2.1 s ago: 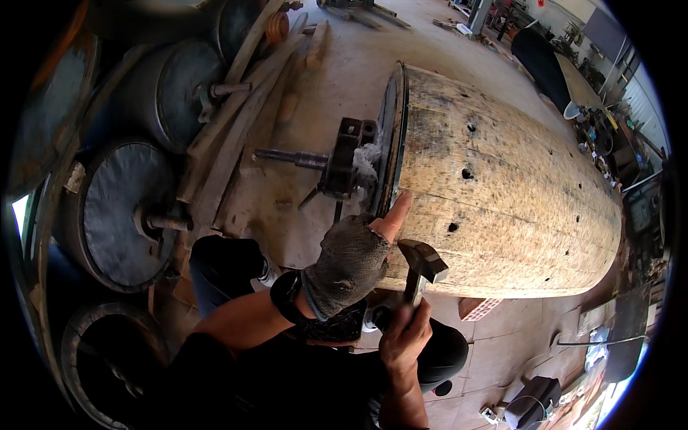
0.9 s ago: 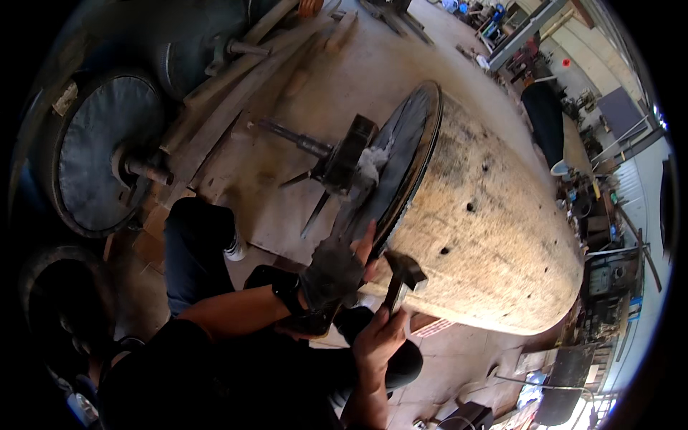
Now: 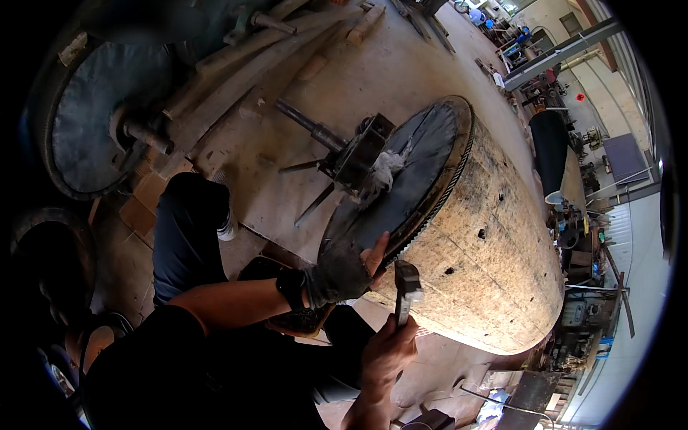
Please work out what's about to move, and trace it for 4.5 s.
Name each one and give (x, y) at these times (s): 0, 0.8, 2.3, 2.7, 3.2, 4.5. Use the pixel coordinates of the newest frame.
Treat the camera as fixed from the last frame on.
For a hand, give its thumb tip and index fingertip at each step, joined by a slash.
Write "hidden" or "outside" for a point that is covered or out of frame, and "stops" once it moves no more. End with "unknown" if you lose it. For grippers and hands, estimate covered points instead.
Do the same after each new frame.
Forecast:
steel hammer with wooden handle: (405, 291) (429, 343) (457, 357) (462, 318) (468, 289) (409, 269)
large wooden drum with metal rim: (473, 231) (473, 231) (473, 231) (473, 231) (473, 231) (474, 246)
left hand: (379, 274)/(389, 231) (384, 275)/(390, 233) (389, 273)/(394, 231) (389, 271)/(394, 227) (391, 272)/(395, 229) (364, 265)/(382, 232)
right hand: (394, 322)/(404, 322) (399, 333)/(402, 331) (419, 349)/(405, 338) (417, 321)/(421, 319) (430, 306)/(416, 310) (396, 294)/(371, 299)

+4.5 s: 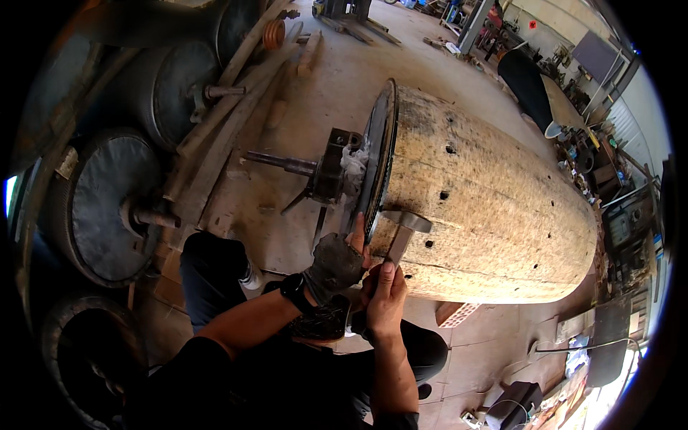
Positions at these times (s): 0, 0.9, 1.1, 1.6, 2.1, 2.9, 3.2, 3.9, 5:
steel hammer with wooden handle: (402, 235) (386, 265) (388, 264) (393, 274) (397, 274) (405, 280) (400, 271) (420, 280) (441, 280)
left hand: (363, 250)/(361, 211) (305, 328)/(303, 317) (298, 330)/(300, 325) (319, 317)/(315, 309) (362, 246)/(371, 213) (378, 243)/(391, 199) (380, 245)/(386, 195) (364, 265)/(359, 228) (352, 298)/(363, 267)
right hand: (398, 262)/(379, 277) (376, 289)/(365, 302) (377, 291)/(365, 302) (380, 299)/(370, 311) (386, 298)/(375, 309) (389, 303)/(398, 296) (390, 302)/(399, 298) (403, 307)/(397, 305) (416, 302)/(402, 308)

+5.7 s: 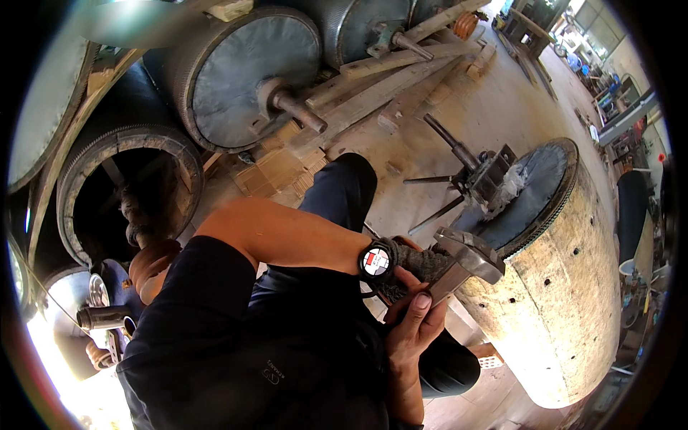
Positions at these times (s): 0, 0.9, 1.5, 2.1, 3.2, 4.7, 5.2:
steel hammer with wooden handle: (458, 268) (406, 224) (482, 256) (531, 286) (532, 298) (531, 339) (492, 302)
large wooden drum with metal rim: (554, 269) (554, 269) (554, 269) (554, 269) (562, 286) (560, 285) (550, 282)
left hand: (416, 291)/(421, 283) (487, 283)/(487, 274) (474, 303)/(474, 293) (518, 220)/(538, 197) (582, 233)/(584, 227) (586, 212)/(588, 207) (499, 262)/(516, 250)
right hand: (427, 293)/(413, 289) (388, 261)/(380, 278) (437, 294)/(430, 284) (511, 307)/(501, 310) (514, 312)/(491, 312) (504, 322)/(497, 323) (470, 313)/(476, 315)

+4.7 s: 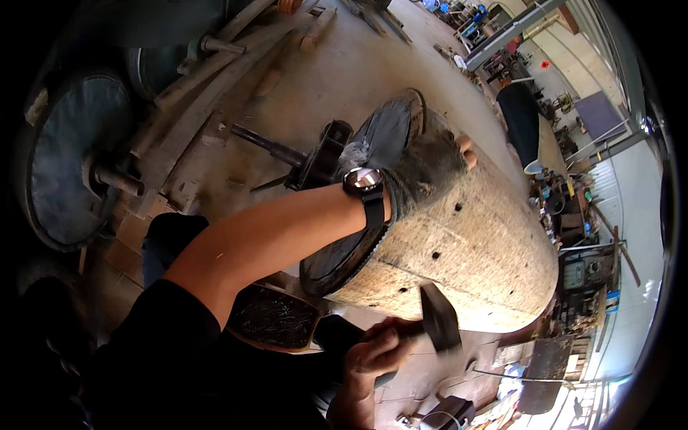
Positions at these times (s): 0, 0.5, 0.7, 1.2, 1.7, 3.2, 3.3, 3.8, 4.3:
steel hammer with wooden handle: (430, 322) (372, 291) (375, 291) (374, 290) (378, 302) (407, 337) (379, 290) (417, 364) (383, 293)
large wooden drum with metal rim: (457, 226) (442, 230) stops
left hand: (455, 167)/(455, 161) (346, 270)/(361, 254) (349, 272)/(364, 251) (353, 273)/(383, 250) (362, 272)/(385, 240) (357, 259)/(365, 252) (400, 221)/(409, 218) (435, 194)/(427, 193) (436, 193)/(427, 191)
right hand: (388, 318)/(382, 318) (351, 312)/(360, 310) (353, 312)/(361, 310) (354, 312)/(363, 308) (360, 319)/(370, 316) (373, 339)/(377, 328) (364, 319)/(370, 321) (375, 338)/(371, 334) (365, 317)/(366, 321)

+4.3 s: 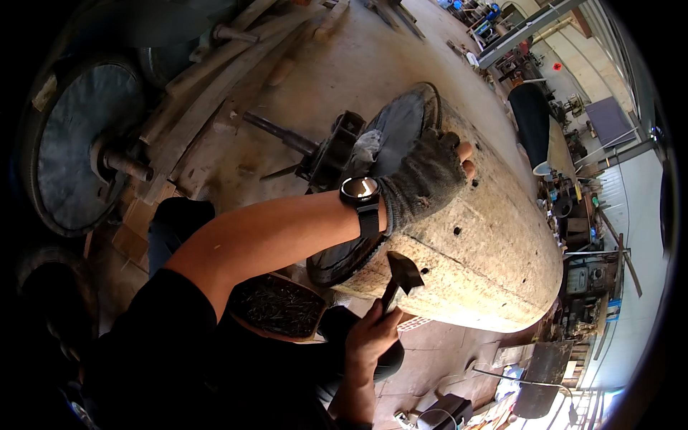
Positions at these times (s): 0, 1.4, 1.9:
steel hammer with wooden handle: (399, 282) (374, 296) (372, 295)
left hand: (462, 176)/(453, 172) (349, 282)/(373, 256) (354, 280)/(391, 254)
right hand: (379, 306)/(379, 311) (355, 313)/(355, 318) (355, 315)/(357, 316)

